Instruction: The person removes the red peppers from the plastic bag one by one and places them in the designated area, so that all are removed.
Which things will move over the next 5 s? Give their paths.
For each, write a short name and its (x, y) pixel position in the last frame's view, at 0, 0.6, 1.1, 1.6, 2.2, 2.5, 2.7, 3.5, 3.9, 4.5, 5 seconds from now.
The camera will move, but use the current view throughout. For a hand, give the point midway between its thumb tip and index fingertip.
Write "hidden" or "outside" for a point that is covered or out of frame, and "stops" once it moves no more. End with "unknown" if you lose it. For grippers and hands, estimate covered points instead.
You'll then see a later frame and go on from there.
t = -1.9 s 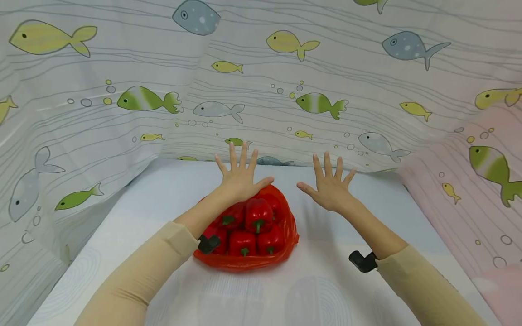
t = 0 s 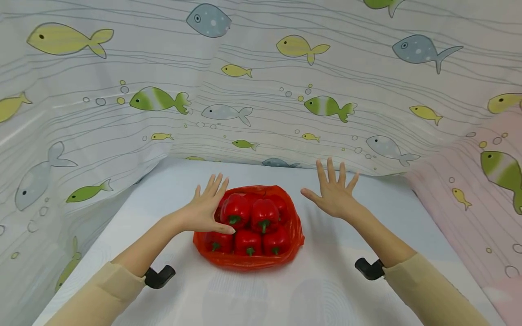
red bell pepper: (264, 215) (264, 215) (264, 215) (264, 215) (264, 215) (264, 213) (264, 212) (264, 213) (269, 215) (287, 194) (297, 185)
left hand: (225, 204) (209, 225) (205, 233) stops

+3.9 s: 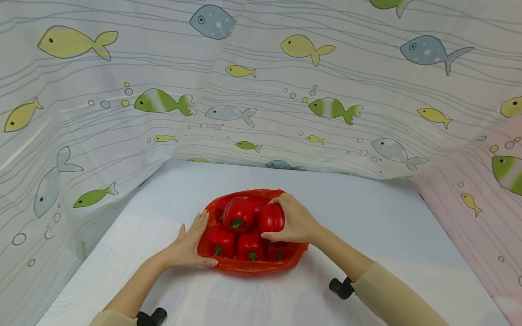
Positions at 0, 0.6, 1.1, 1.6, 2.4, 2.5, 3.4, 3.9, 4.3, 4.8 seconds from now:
red bell pepper: (272, 219) (290, 198) (301, 190) (311, 185) (325, 183) (327, 183) (330, 188) (323, 199) (319, 202) (318, 202)
right hand: (262, 220) (281, 199) (293, 188) (304, 185) (319, 181) (322, 181) (324, 190) (316, 200) (312, 198) (311, 194)

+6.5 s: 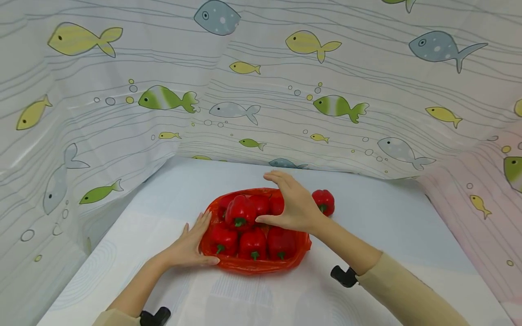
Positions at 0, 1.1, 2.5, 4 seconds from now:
red bell pepper: (241, 212) (240, 210) (241, 206) (284, 188)
right hand: (256, 198) (230, 200) (231, 205) (275, 188)

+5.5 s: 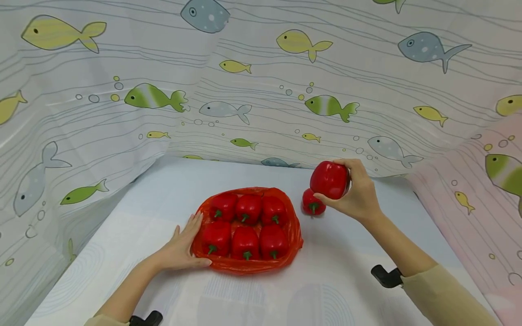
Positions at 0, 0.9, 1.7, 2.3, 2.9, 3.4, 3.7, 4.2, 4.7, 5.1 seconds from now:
red bell pepper: (329, 180) (350, 180) (357, 183) (347, 198) (343, 203) stops
right hand: (322, 179) (335, 181) (347, 186) (339, 200) (333, 204) (331, 204) (333, 203) (332, 192) (323, 191) (308, 193)

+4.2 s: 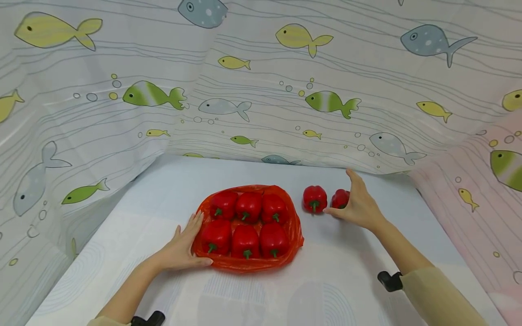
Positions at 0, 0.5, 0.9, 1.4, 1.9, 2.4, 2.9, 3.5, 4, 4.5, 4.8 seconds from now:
red bell pepper: (273, 238) (273, 238) (273, 238) (273, 238) (273, 238) (273, 238) (273, 238) (271, 239) (271, 237) (272, 225) (273, 218)
right hand: (333, 190) (323, 189) (307, 191) (287, 196) (267, 208) (259, 222) (260, 235) (257, 241) (257, 238) (260, 225) (263, 219)

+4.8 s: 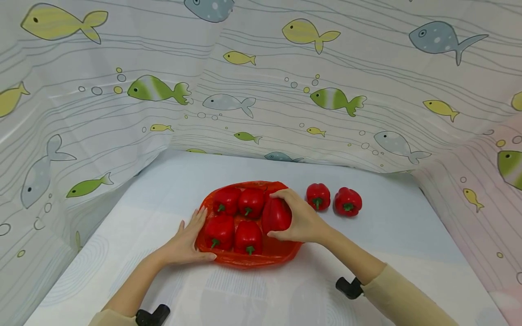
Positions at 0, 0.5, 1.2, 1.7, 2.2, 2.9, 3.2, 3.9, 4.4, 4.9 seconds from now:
red bell pepper: (277, 216) (291, 206) (316, 200) (337, 198) (355, 201) (372, 203) (381, 203) (395, 202) (381, 205) (374, 207)
right hand: (266, 216) (280, 206) (307, 200) (327, 197) (346, 200) (364, 202) (374, 202) (389, 201) (374, 203) (366, 205)

